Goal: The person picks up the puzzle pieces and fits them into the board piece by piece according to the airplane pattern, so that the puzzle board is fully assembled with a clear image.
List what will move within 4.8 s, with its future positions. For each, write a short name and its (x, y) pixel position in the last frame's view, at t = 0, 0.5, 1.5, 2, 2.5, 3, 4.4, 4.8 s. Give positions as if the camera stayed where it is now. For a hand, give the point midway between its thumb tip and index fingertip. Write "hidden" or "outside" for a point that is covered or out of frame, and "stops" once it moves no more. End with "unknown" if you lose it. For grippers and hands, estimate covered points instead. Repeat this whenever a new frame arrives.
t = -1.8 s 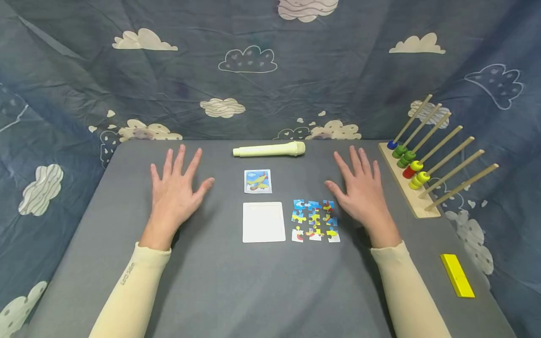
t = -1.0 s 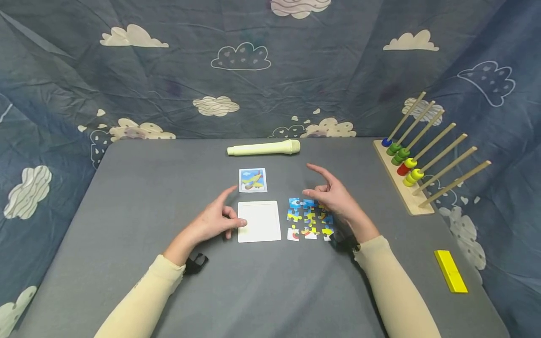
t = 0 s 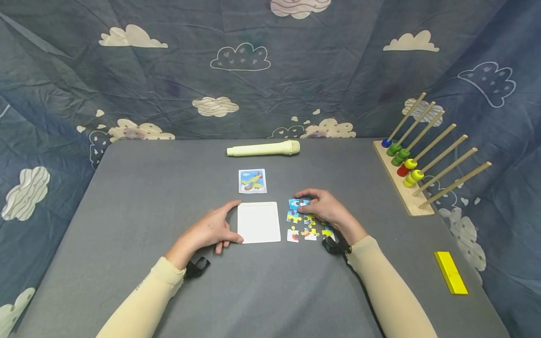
blue corner puzzle piece with white cloud: (293, 204) (293, 203) (295, 205) (295, 204) (273, 207) (248, 211) stops
right hand: (303, 203) (304, 203) (307, 204) (309, 203) (286, 204) (261, 208) (259, 210) (255, 211)

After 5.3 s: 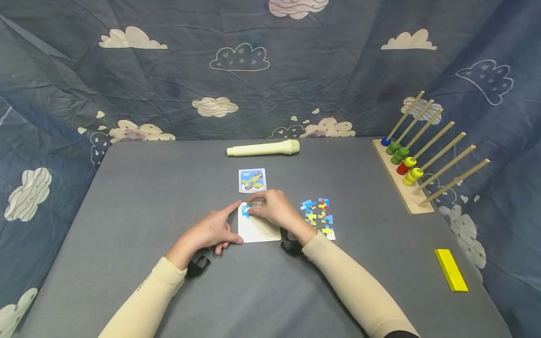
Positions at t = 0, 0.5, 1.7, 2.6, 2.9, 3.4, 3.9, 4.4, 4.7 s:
blue sky edge puzzle piece: (309, 205) (309, 205) (308, 205) (308, 205) (309, 203) (311, 199) (313, 199) (268, 205) (258, 209)
right hand: (256, 205) (317, 184) (319, 203) (320, 205) (322, 205) (325, 199) (325, 198) (282, 203) (272, 206)

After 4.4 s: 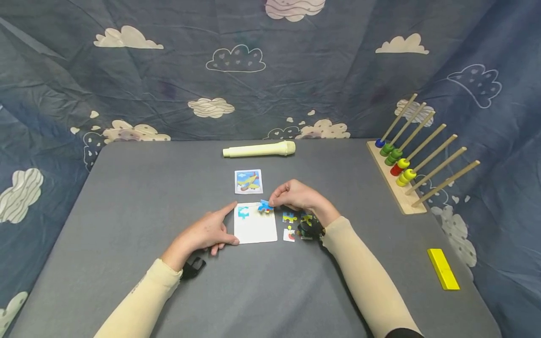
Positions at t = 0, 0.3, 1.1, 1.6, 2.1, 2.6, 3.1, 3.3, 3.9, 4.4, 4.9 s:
blue sky edge puzzle piece: (265, 206) (254, 210) stops
corner puzzle piece with red airplane tail: (318, 203) (318, 203) (318, 203) (318, 203) (318, 203) (318, 203) (318, 203) (318, 203) (318, 204) (319, 201) (287, 198)
right hand: (278, 204) (268, 207) (263, 211) (259, 212) (303, 191) (329, 201) (328, 204) (328, 204) (328, 204) (329, 201) (298, 198)

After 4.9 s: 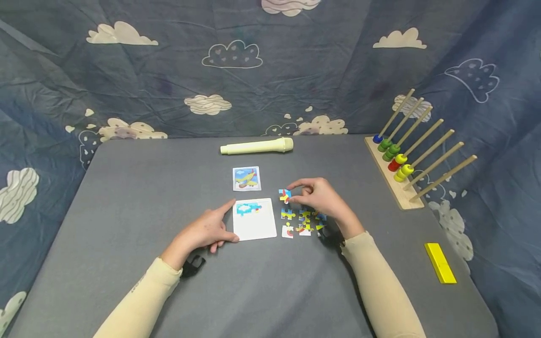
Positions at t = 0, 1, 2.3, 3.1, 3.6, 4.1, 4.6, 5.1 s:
corner puzzle piece with red airplane tail: (285, 195) (266, 205) stops
blue and yellow edge puzzle piece: (287, 214) (287, 214) (287, 214) (287, 214) (288, 212) (288, 212) (289, 210) (248, 215)
right hand: (296, 195) (272, 206) (290, 190) (297, 211) (297, 213) (297, 213) (298, 211) (261, 214)

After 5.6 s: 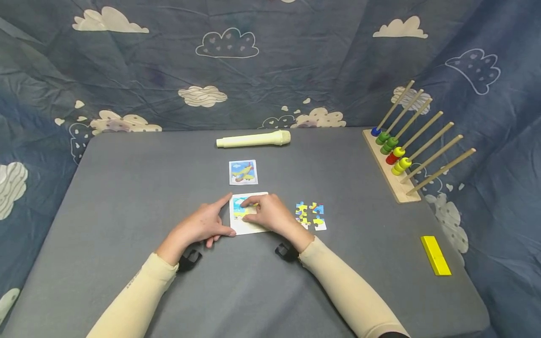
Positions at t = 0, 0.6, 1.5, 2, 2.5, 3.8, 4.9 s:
puzzle piece with yellow airplane fuselage: (302, 207) (302, 207) (302, 207) (302, 207) (302, 207) (301, 206) (266, 205)
right hand: (250, 213) (249, 213) (257, 204) (311, 197) (312, 207) (312, 208) (279, 206)

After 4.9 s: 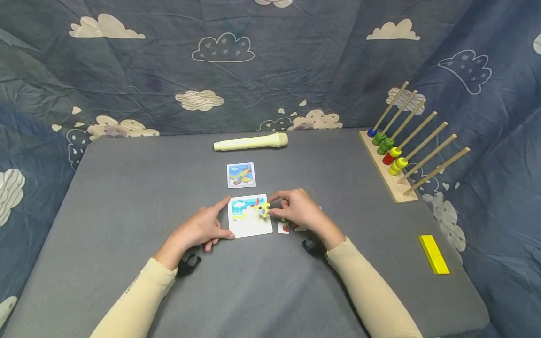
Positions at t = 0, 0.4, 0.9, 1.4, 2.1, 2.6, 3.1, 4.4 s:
puzzle piece with yellow airplane fuselage: (264, 207) (250, 213) stops
right hand: (277, 208) (261, 213) (260, 213) (255, 216) (257, 212) (323, 195) (326, 206) (326, 209)

